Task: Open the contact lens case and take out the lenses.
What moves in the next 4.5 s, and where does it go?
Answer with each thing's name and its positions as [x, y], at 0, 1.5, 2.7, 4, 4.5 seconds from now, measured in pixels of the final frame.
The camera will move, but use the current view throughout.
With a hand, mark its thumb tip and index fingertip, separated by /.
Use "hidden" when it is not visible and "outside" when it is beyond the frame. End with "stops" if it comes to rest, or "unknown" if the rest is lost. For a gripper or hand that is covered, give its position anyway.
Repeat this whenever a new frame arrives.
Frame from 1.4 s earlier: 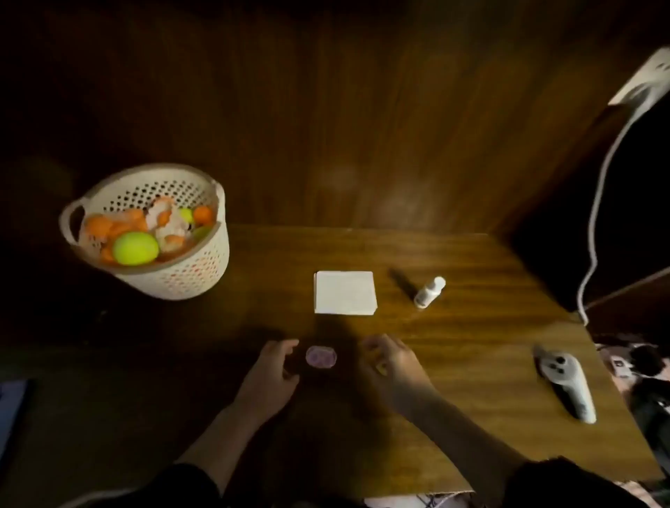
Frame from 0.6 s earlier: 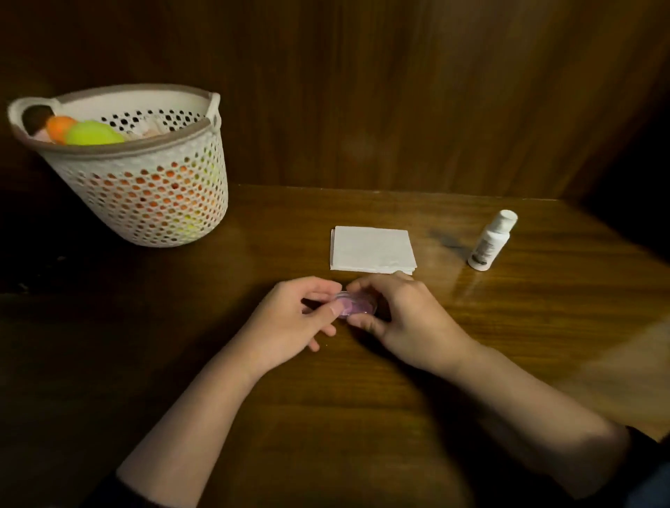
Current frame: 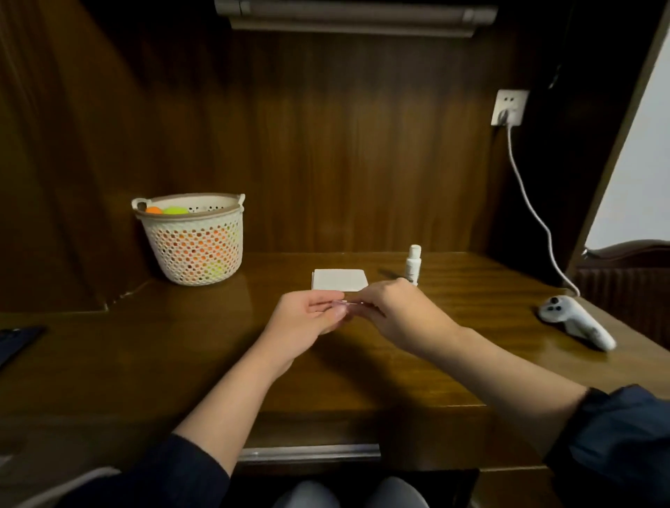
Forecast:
clear oval plastic outer case: [345, 304] [347, 290] [338, 290] [340, 285] [313, 283]
left hand: [340, 312]/[341, 295] [342, 301]/[338, 269] [333, 301]/[326, 269] [341, 295]/[335, 278] [314, 289]/[308, 272]
right hand: [351, 305]/[345, 303] [356, 269]/[358, 266] [344, 285]/[348, 280] [341, 295]/[340, 286] [344, 299]/[342, 282]

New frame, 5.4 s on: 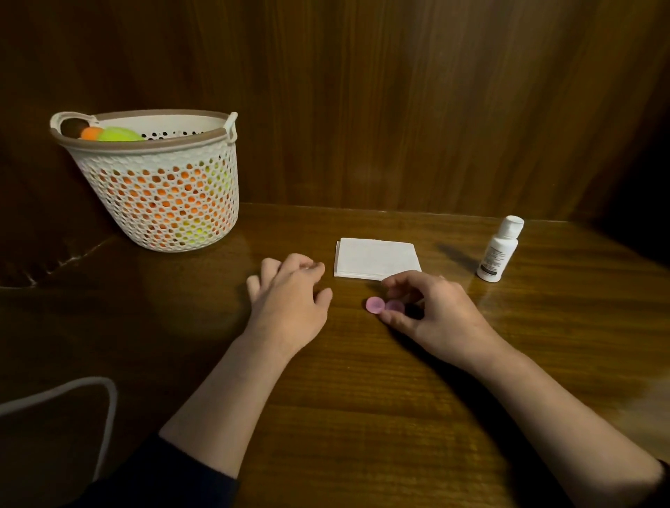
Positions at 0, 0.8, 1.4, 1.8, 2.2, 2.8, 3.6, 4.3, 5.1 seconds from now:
pink lens case cap: [395, 307] [387, 310] [386, 313] stops
left hand: [329, 280]/[323, 255] [375, 311]/[378, 301] [369, 313]/[381, 301] [368, 312]/[383, 306] [367, 312]/[381, 299] [369, 314]/[381, 302] [367, 313]/[379, 298] [368, 314]/[378, 298] [368, 312]/[377, 293]
right hand: [377, 313]/[380, 283] [375, 319]/[386, 311] [375, 320]/[388, 314] [379, 324]/[385, 318] [371, 322]/[380, 304] [378, 324]/[379, 293] [369, 330]/[376, 286] [372, 328]/[376, 282] [379, 306]/[379, 289]

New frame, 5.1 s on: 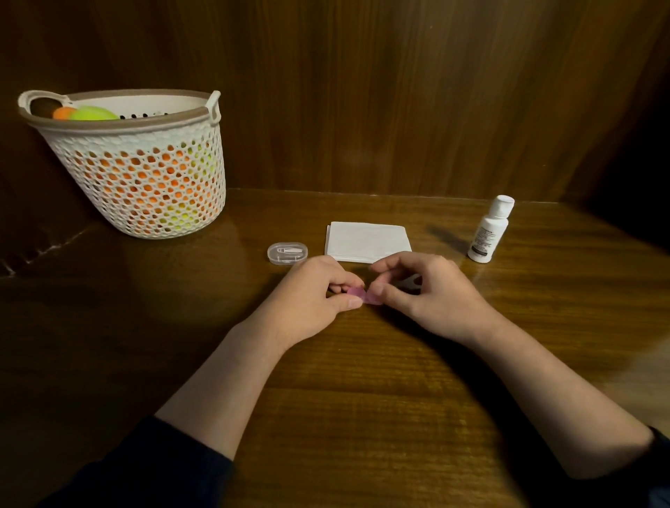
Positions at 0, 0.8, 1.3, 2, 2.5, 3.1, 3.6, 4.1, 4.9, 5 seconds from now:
pink lens case cap: [375, 297] hidden hidden [419, 283] stops
pink lens case cap: [356, 293] [355, 293] [356, 292] [358, 291] [367, 289] [374, 295] [375, 300] stops
left hand: [358, 295]/[368, 276] [358, 297]/[369, 280] [360, 298]/[368, 276] [357, 283]/[347, 297] [364, 291]/[358, 293] [378, 303]/[364, 284] [371, 302]/[365, 287] [365, 304]/[365, 292] stops
right hand: [370, 289]/[370, 272] [403, 263]/[395, 257] [410, 270]/[400, 258] [402, 294]/[374, 275] [396, 302]/[365, 287] [381, 300]/[364, 276] [366, 306]/[367, 291] [363, 310]/[378, 304] [370, 317]/[364, 291] [372, 315]/[363, 290]

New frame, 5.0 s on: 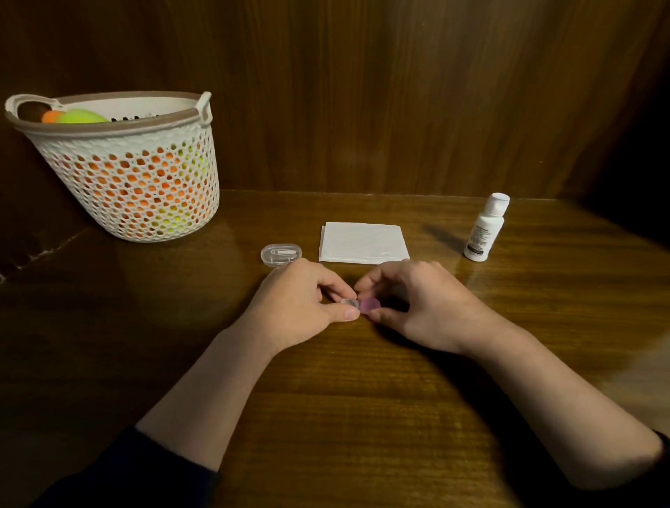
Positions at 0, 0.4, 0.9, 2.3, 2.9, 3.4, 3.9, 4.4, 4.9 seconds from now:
translucent two-well contact lens case: [360, 307] [360, 307] [359, 305] [359, 306] [361, 307] [361, 307] [359, 302] [355, 299] [286, 334]
pink lens case cap: [370, 305] [370, 304] [370, 304] [370, 303] [407, 256] [390, 286] stops
left hand: [356, 308]/[358, 294] [357, 308]/[358, 294] [355, 308]/[358, 296] [357, 310]/[358, 294] [357, 309]/[357, 296] [358, 312]/[358, 296] [353, 303]/[355, 292] [353, 301]/[354, 290] [283, 339]/[282, 321]
right hand: [366, 317]/[357, 291] [365, 312]/[360, 284] [359, 317]/[358, 267] [364, 311]/[356, 283] [404, 255]/[403, 250] [383, 274]/[392, 284] [363, 306]/[362, 274] [360, 314]/[362, 297] [295, 354]/[297, 328]

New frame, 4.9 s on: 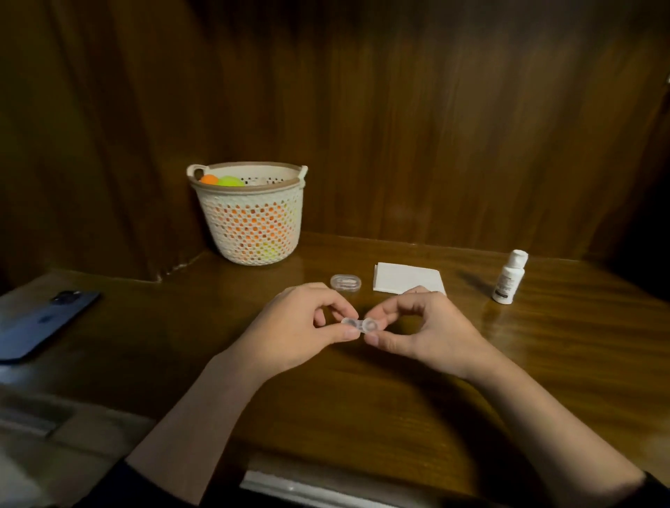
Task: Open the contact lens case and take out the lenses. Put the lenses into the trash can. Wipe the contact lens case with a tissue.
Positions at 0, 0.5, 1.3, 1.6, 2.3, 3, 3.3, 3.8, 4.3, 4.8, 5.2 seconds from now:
translucent two-well contact lens case: [360, 326] [57, 486] outside outside hidden hidden outside [51, 438] [398, 325] [414, 337] [416, 342]
left hand: [357, 329]/[357, 318] [44, 502]/[47, 480] outside outside outside outside outside outside/[24, 437] [387, 331]/[386, 319] [411, 339]/[405, 330] [409, 298]/[411, 298]
right hand: [367, 337]/[368, 322] outside/[58, 482] outside outside outside outside outside [53, 458]/[57, 433] [403, 341]/[409, 327] [418, 343]/[419, 337] [437, 291]/[444, 301]

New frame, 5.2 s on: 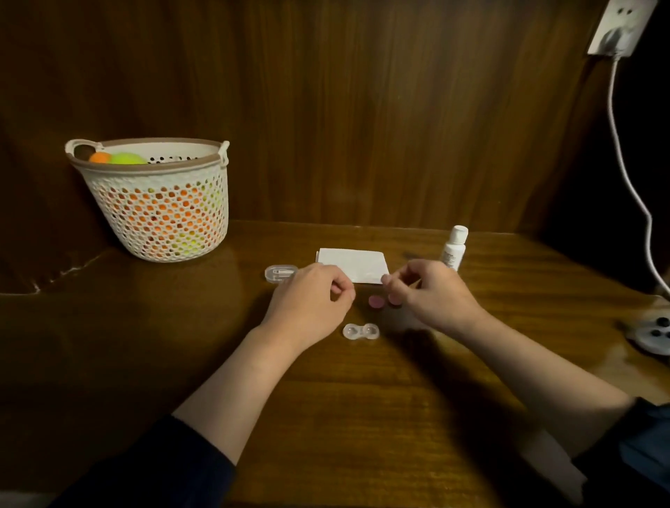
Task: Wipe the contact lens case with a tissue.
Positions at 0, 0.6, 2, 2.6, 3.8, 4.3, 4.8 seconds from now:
left hand: [351, 286]/[354, 285] [335, 267]/[349, 253] [336, 272]/[351, 262] [335, 271]/[350, 261] [336, 266]/[320, 246] [338, 267]/[312, 229] [327, 248]/[315, 227]
right hand: [381, 275]/[389, 286] [373, 281]/[370, 267] [355, 250]/[356, 251] [357, 251]/[360, 255] [355, 250]/[354, 253] [364, 253]/[354, 234] [367, 248]/[357, 247]

